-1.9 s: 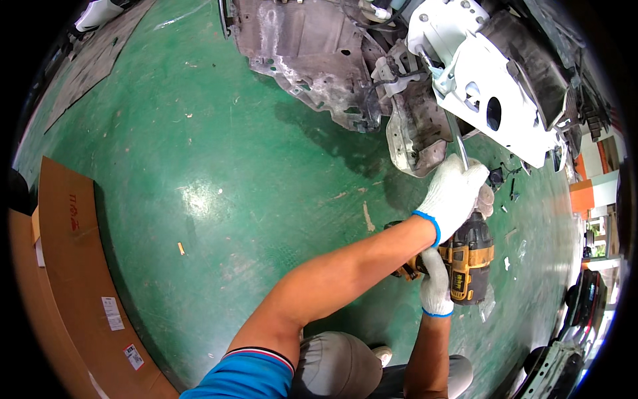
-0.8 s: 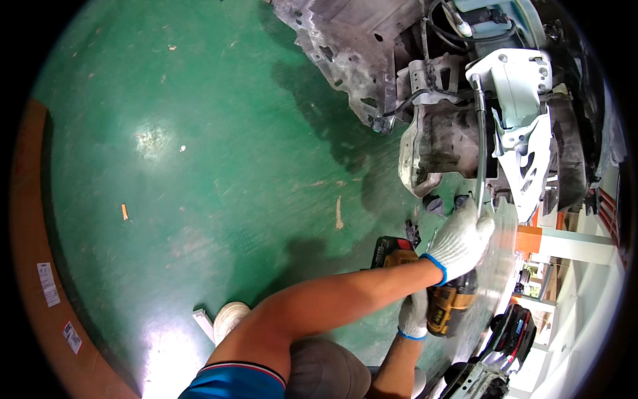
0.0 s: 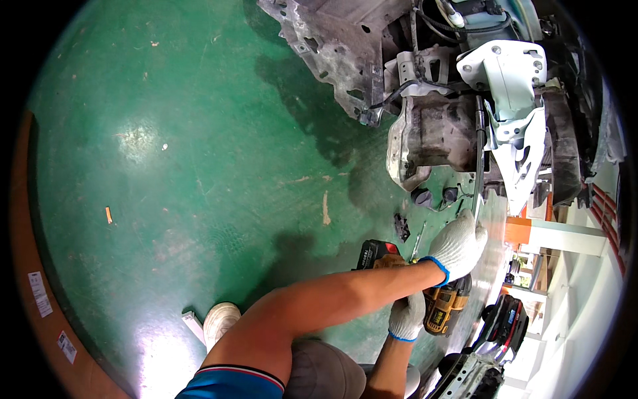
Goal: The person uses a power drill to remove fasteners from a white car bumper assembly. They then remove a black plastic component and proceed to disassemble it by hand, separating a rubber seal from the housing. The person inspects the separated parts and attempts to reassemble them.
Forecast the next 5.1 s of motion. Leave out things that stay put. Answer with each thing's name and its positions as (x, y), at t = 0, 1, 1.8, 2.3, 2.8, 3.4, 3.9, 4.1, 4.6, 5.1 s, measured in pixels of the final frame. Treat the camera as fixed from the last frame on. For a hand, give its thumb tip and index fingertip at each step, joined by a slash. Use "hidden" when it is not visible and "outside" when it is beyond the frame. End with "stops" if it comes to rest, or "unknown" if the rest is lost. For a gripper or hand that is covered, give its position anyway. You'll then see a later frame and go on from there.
yellow and black impact wrench with extension bar: (446, 300) (441, 295) (449, 287) (449, 285) (450, 289) (444, 289) (440, 279) (439, 276) (431, 263) (418, 281)
left hand: (478, 230)/(466, 231) (476, 225)/(461, 221) (481, 221)/(474, 222) (481, 218)/(473, 218) (481, 232)/(466, 228) (481, 232)/(465, 227) (482, 225)/(469, 227) (481, 223)/(470, 226) (474, 204)/(466, 207) (461, 225)/(452, 223)
right hand: (411, 288)/(404, 273) (409, 279)/(404, 263) (415, 272)/(413, 259) (415, 269)/(415, 255) (419, 273)/(412, 261) (403, 272)/(407, 261) (400, 263)/(408, 251) (402, 257)/(418, 244) (389, 245)/(412, 232) (382, 263)/(406, 248)

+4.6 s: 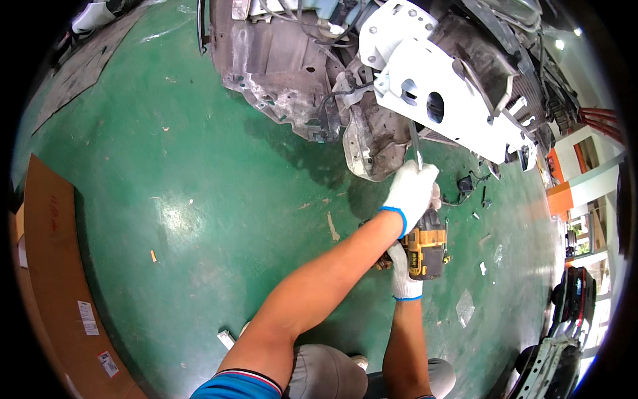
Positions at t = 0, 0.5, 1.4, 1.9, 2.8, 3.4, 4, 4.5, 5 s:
yellow and black impact wrench with extension bar: (426, 241) (418, 262) (330, 269) (297, 276) (304, 274) (308, 273) (292, 300) (296, 297) (305, 302)
left hand: (434, 167)/(432, 175) (430, 191)/(425, 194) (292, 252)/(295, 255) (264, 252)/(265, 255) (378, 25)/(364, 25) (371, 27)/(357, 24) (361, 38)/(345, 41) (349, 39)/(344, 54) (364, 52)/(354, 66)
right hand: (387, 239)/(405, 221) (385, 258)/(402, 237) (321, 283)/(321, 285) (292, 304)/(293, 297) (295, 294)/(289, 287) (290, 284)/(284, 279) (289, 277)/(285, 275) (292, 279)/(287, 275) (297, 277)/(295, 272)

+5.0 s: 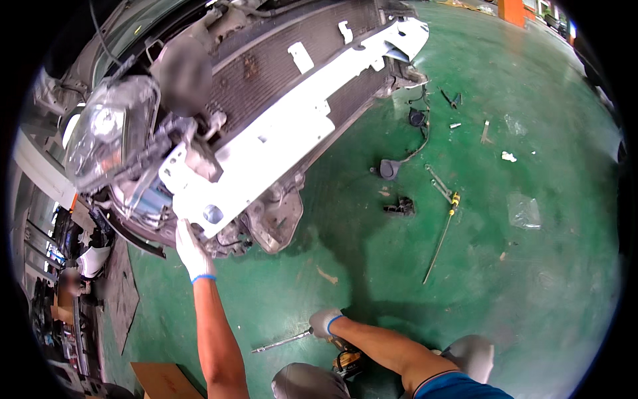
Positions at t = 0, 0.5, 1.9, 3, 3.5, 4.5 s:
yellow and black impact wrench with extension bar: (340, 344) (328, 333) stops
left hand: (180, 218)/(191, 221) (206, 265)/(214, 268) (296, 82)/(294, 85) (295, 88)/(294, 82) (293, 96)/(288, 96) (294, 136)/(294, 133)
right hand: (319, 332)/(320, 328) (404, 318)/(411, 309) (309, 69)/(302, 75) (327, 80)/(312, 79) (365, 50)/(360, 52) (356, 68)/(353, 71)

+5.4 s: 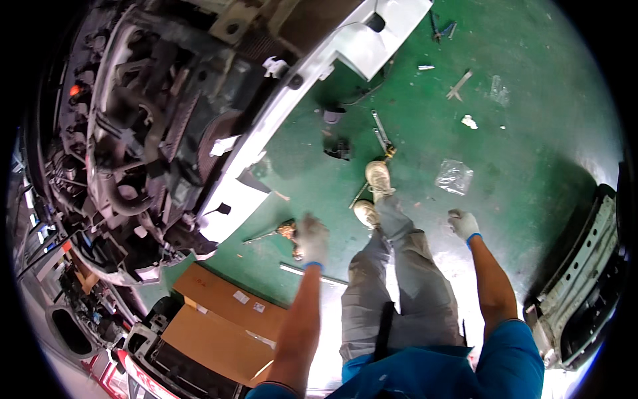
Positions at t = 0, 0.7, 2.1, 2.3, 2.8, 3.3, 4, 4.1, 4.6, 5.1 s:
black wiring harness with two horns: (367, 95) (367, 95) (367, 95) (363, 89) (353, 92) (356, 101) (354, 104) (357, 107) (333, 95) (317, 102)
left hand: (316, 224)/(309, 213) (298, 260)/(294, 252) (352, 119)/(345, 105) (350, 114)/(346, 109) (334, 122)/(331, 117) (338, 134)/(333, 129) (346, 147)/(339, 142) (349, 148)/(342, 143) (331, 156)/(322, 151) (318, 179)/(308, 174)
right hand: (448, 218)/(447, 213) (387, 216)/(383, 208) (402, 29)/(403, 15) (394, 26)/(390, 21) (417, 29)/(411, 32) (424, 35)/(417, 40) (411, 69)/(405, 65) (412, 73)/(406, 72) (406, 87)/(404, 86) (384, 95)/(372, 85)

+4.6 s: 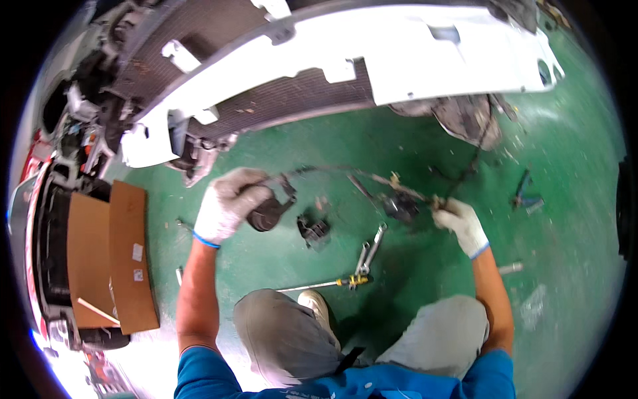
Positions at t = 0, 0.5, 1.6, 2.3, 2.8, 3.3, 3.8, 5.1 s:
black wiring harness with two horns: (359, 174) (325, 166) (290, 141) (296, 155) (304, 172) (310, 181) (304, 169) (278, 113)
left hand: (264, 194)/(262, 182) (218, 195)/(217, 181) (215, 200)/(218, 191) (232, 214)/(233, 207) (247, 224)/(249, 216) (252, 224)/(256, 226) (251, 220)/(258, 233) (201, 198)/(211, 197)
right hand: (439, 214)/(438, 214) (404, 200)/(402, 181) (385, 151)/(376, 151) (386, 136)/(367, 151) (387, 126)/(362, 146) (385, 119)/(363, 139) (380, 115)/(363, 133) (381, 110)/(351, 125)

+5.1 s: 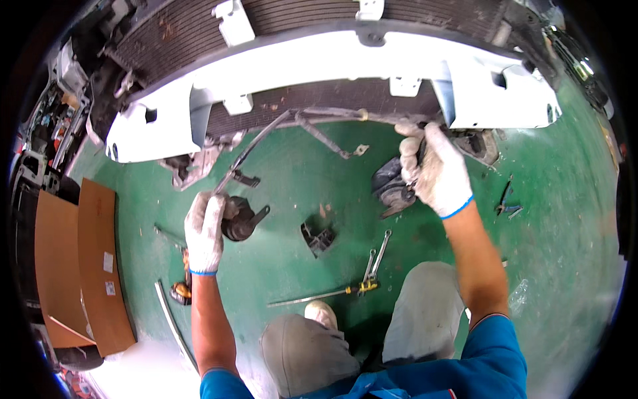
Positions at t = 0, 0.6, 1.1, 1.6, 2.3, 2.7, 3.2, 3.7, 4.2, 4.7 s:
black wiring harness with two horns: (314, 111) (317, 98) (368, 156) (374, 95) (389, 113) (403, 120) (407, 125) (447, 147) (459, 149) (446, 149)
left hand: (215, 198)/(223, 199) (193, 171)/(202, 172) (188, 181)/(191, 176) (225, 177)/(226, 178) (346, 169)/(327, 155) (384, 165)/(360, 141) (411, 159)/(393, 138) (411, 177)/(387, 152) (417, 173)/(393, 149) (409, 174)/(390, 152)
right hand: (435, 124)/(401, 133) (412, 122)/(390, 129) (465, 150)/(444, 154) (433, 130)/(418, 131) (438, 155)/(420, 143) (431, 163)/(417, 138) (468, 157)/(451, 159) (479, 107)/(474, 101) (503, 111)/(494, 108) (482, 108)/(474, 104)

